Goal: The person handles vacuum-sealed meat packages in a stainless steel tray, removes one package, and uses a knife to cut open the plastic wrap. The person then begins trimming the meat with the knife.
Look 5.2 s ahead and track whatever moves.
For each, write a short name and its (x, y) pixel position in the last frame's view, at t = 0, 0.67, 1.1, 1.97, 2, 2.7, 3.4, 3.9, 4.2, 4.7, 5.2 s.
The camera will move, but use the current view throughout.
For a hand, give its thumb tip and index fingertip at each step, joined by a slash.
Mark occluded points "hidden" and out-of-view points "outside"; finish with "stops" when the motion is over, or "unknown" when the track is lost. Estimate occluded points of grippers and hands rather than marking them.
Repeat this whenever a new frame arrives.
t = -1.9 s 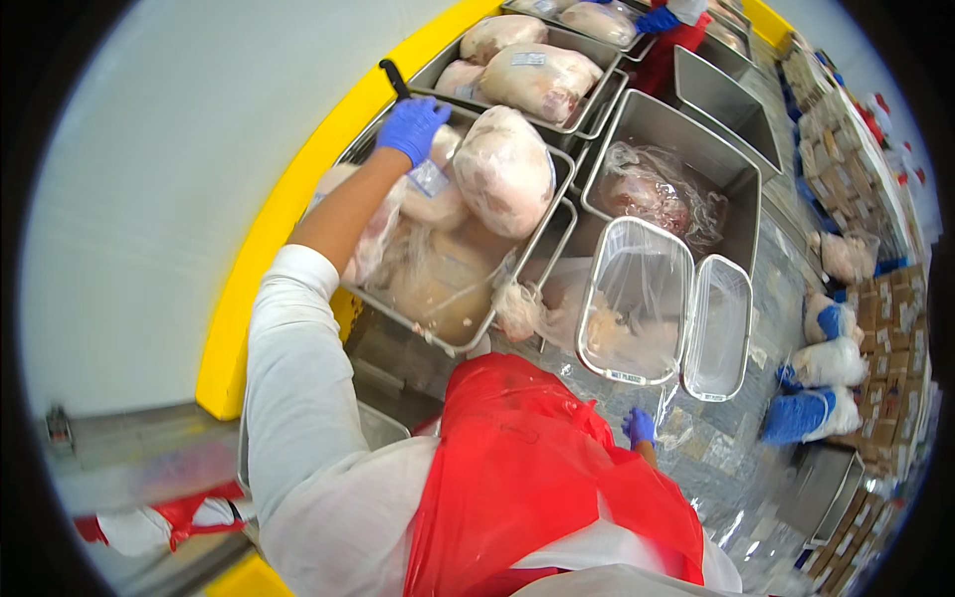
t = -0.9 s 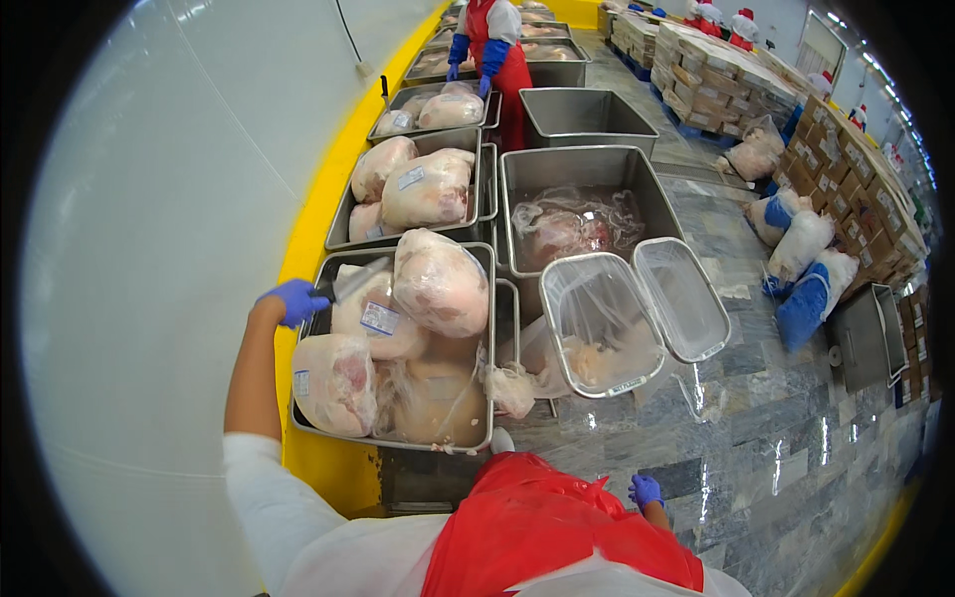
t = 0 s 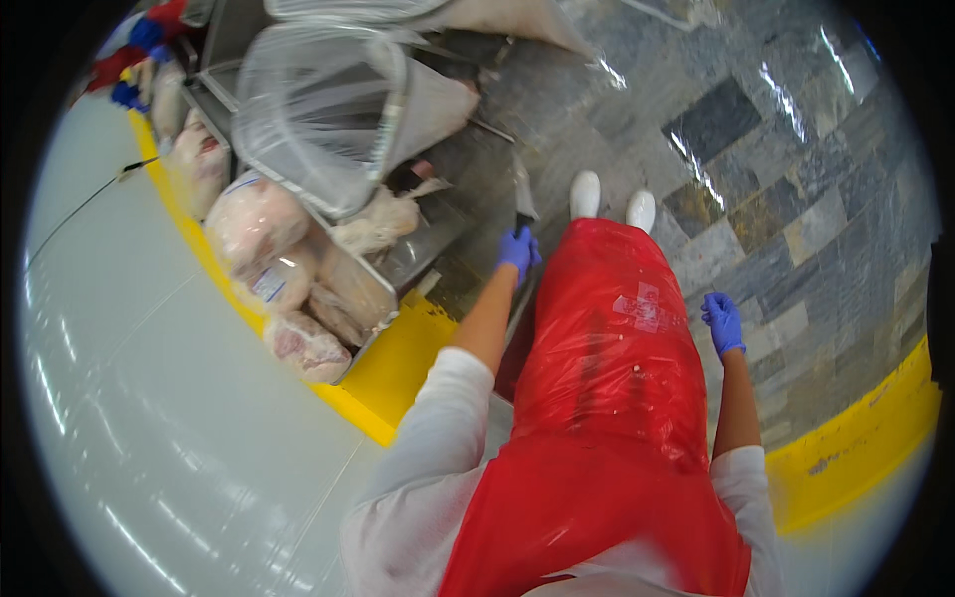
black-handled knife: (522, 206) (479, 131) (486, 107) (469, 118) (470, 122) (539, 110) (519, 84) (515, 86) (525, 66) stops
left hand: (528, 225)/(529, 233) (491, 141)/(489, 148) (500, 114)/(497, 116) (475, 123)/(481, 132) (476, 124)/(481, 132) (544, 124)/(534, 131) (524, 96)/(515, 101) (518, 102)/(511, 102) (532, 75)/(524, 82) (531, 77)/(526, 90) (526, 77)/(519, 88)
right hand: (708, 298)/(707, 298) (678, 343)/(674, 346) (690, 348)/(685, 352) (696, 342)/(693, 347) (698, 342)/(694, 347) (692, 347)/(686, 350) (684, 337)/(681, 343) (680, 329)/(675, 336) (680, 333)/(676, 339) (678, 325)/(672, 331) (683, 319)/(678, 324)

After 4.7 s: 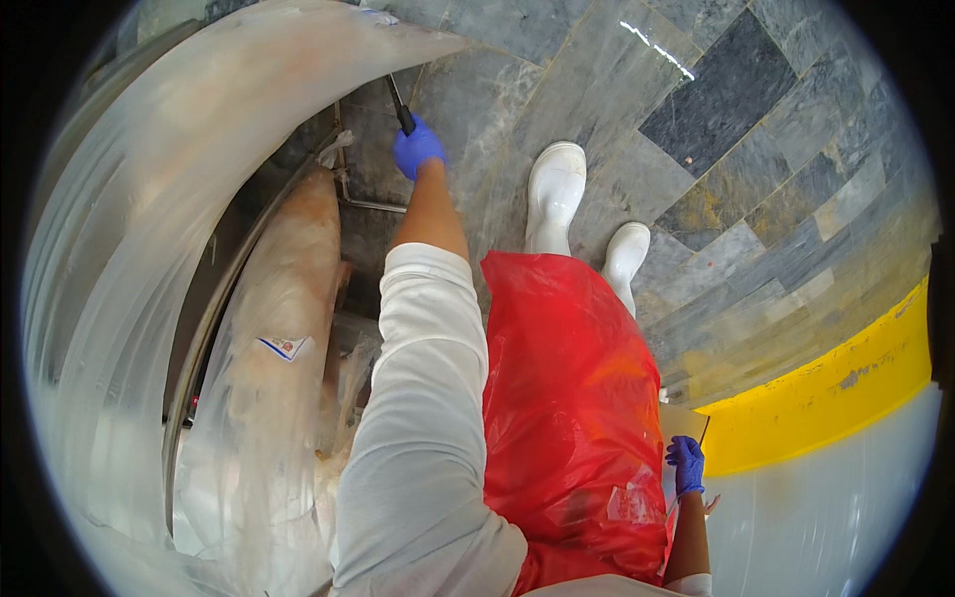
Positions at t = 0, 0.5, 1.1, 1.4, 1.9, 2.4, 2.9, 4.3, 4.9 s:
black-handled knife: (401, 107) (396, 103) (405, 126) (407, 83) (463, 319) (454, 427) (431, 478) (265, 556) (217, 512)
left hand: (414, 114)/(418, 133) (408, 112)/(406, 130) (423, 144)/(420, 163) (425, 104)/(422, 121) (479, 331)/(482, 338) (475, 436)/(479, 435) (446, 491)/(448, 475) (274, 551)/(266, 546) (180, 482)/(180, 474)
right hand: (681, 440)/(675, 441) (687, 435)/(682, 435) (689, 442)/(684, 442) (699, 436)/(695, 436) (717, 433)/(714, 430) (751, 447)/(751, 436) (704, 465)/(717, 440) (487, 441)/(501, 429) (498, 486)/(515, 473)

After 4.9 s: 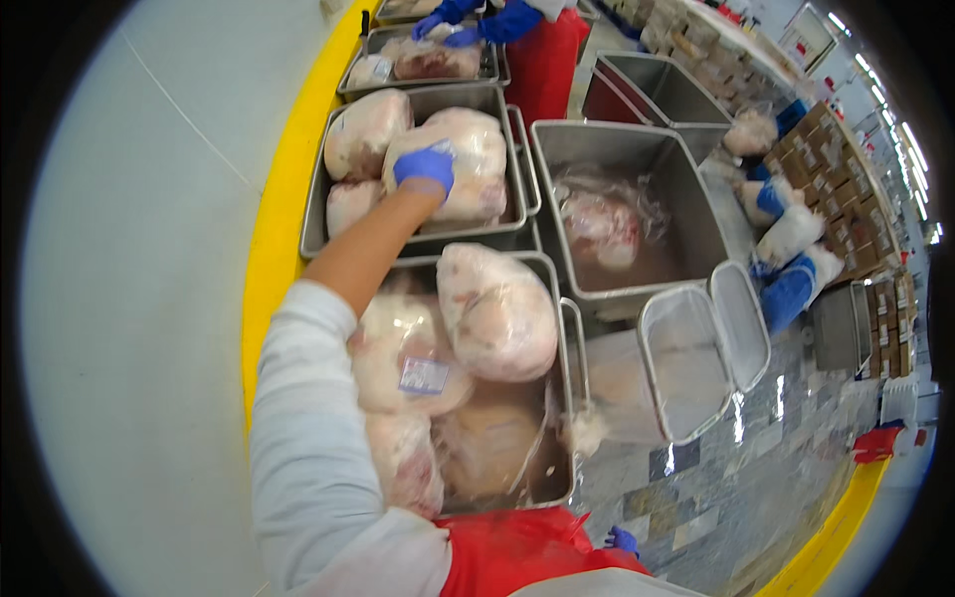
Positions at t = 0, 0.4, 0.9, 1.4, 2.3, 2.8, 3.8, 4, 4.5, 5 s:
black-handled knife: (412, 226) (429, 182) (431, 195) (299, 159) (405, 201) (401, 211) stops
plastic-wrapped pork leg: (401, 464) (401, 464) (401, 464) (401, 464) (401, 464) (401, 464) (388, 455) stops
left hand: (440, 165)/(436, 168) (419, 199)/(403, 161) (433, 219)/(417, 220) (269, 150)/(247, 147) (399, 220)/(361, 166) (305, 424)/(273, 411) (353, 395)/(353, 393) (352, 402)/(352, 404) stops
right hand: (613, 528)/(607, 533) (603, 534)/(598, 538) (608, 537)/(603, 540) (592, 530)/(588, 538) (600, 533)/(596, 541) (601, 509)/(599, 517) (453, 418)/(452, 416) (433, 415)/(436, 413) (419, 409)/(417, 405) (421, 416)/(419, 412)

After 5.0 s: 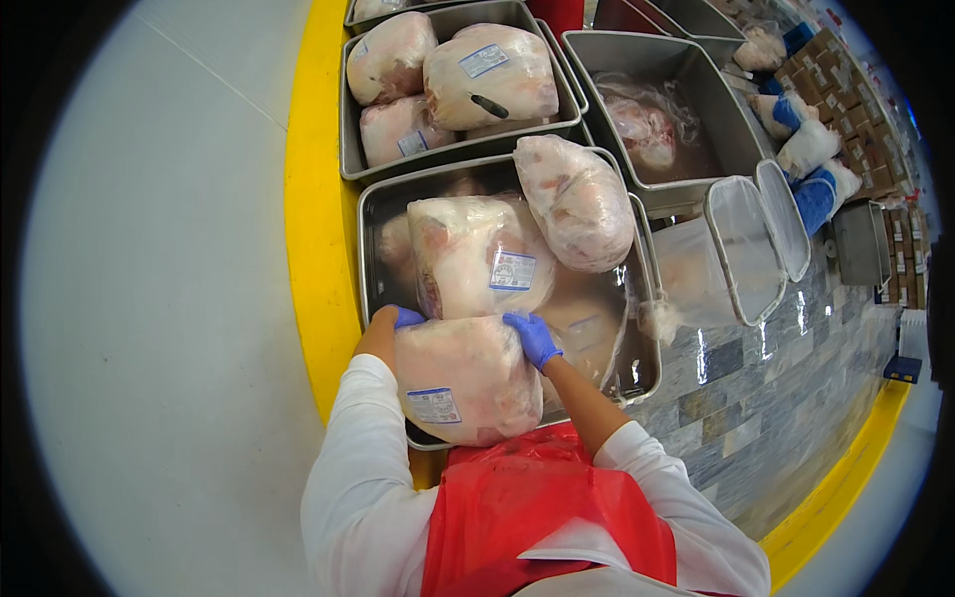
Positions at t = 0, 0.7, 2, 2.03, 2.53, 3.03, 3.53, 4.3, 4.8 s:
black-handled knife: (483, 103) (483, 103) hidden hidden hidden hidden hidden hidden (397, 119)
plastic-wrapped pork leg: (469, 379) (540, 411) (541, 389) stops
left hand: (427, 326)/(421, 333) (510, 453)/(492, 453) (490, 370)/(482, 370) (488, 360)/(480, 360) (499, 226)/(496, 219) (508, 201)/(508, 200) (513, 207)/(514, 207) (462, 202)/(460, 199) (368, 53)/(379, 75)
right hand: (510, 319)/(504, 317) (624, 365)/(611, 381) (629, 366)/(624, 377) (628, 367)/(624, 378) (623, 365)/(623, 380) (618, 372)/(625, 389) (619, 373)/(624, 389) (620, 365)/(626, 383) (624, 366)/(628, 381)

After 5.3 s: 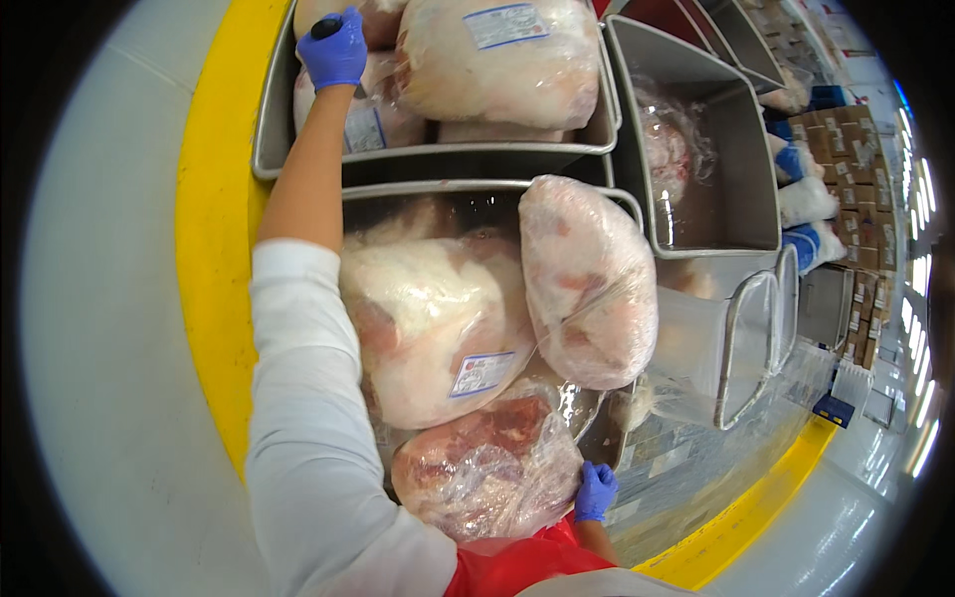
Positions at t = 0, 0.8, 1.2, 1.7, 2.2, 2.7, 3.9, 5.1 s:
plastic-wrapped pork leg: (488, 467) (482, 456) (500, 466) (501, 477) (503, 482) (506, 490) (510, 491) (495, 489)
left hand: (345, 17)/(347, 23) (352, 454)/(341, 436) (454, 480)/(427, 449) (510, 475)/(499, 458) (516, 493)/(504, 479) (507, 560)/(495, 550) (519, 518)/(523, 512) (400, 485)/(379, 472)
right hand: (585, 465)/(586, 481) (571, 425)/(562, 415) (547, 410)/(553, 388) (535, 432)/(535, 413) (533, 433)/(529, 415) (519, 415)/(519, 403) (557, 433)/(558, 422) (537, 492)/(538, 466)

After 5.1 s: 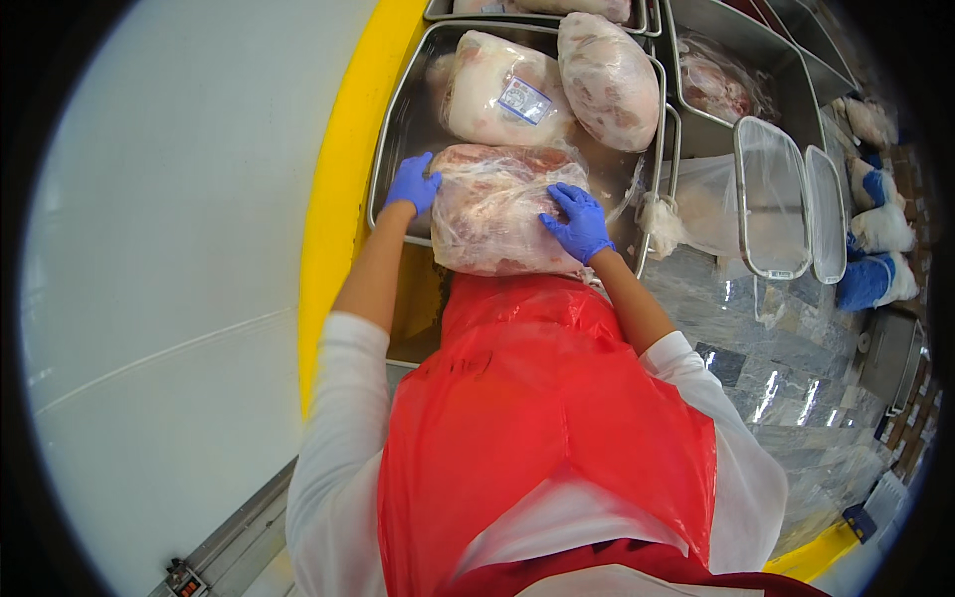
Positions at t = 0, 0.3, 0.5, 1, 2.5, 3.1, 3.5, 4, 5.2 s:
left hand: (437, 172)/(427, 160) (447, 165)/(442, 167) (446, 163)/(444, 166) (449, 165)/(443, 171) (453, 181)/(451, 182) (467, 171)/(452, 177) (460, 159)/(455, 174) (433, 179)/(427, 182) (381, 228)/(364, 229)
right hand: (546, 219)/(553, 191) (551, 221)/(561, 190) (550, 219)/(560, 189) (552, 220)/(562, 189) (496, 175)/(497, 162) (497, 167)/(504, 165) (516, 164)/(522, 159) (524, 200)/(526, 184) (555, 223)/(563, 218)

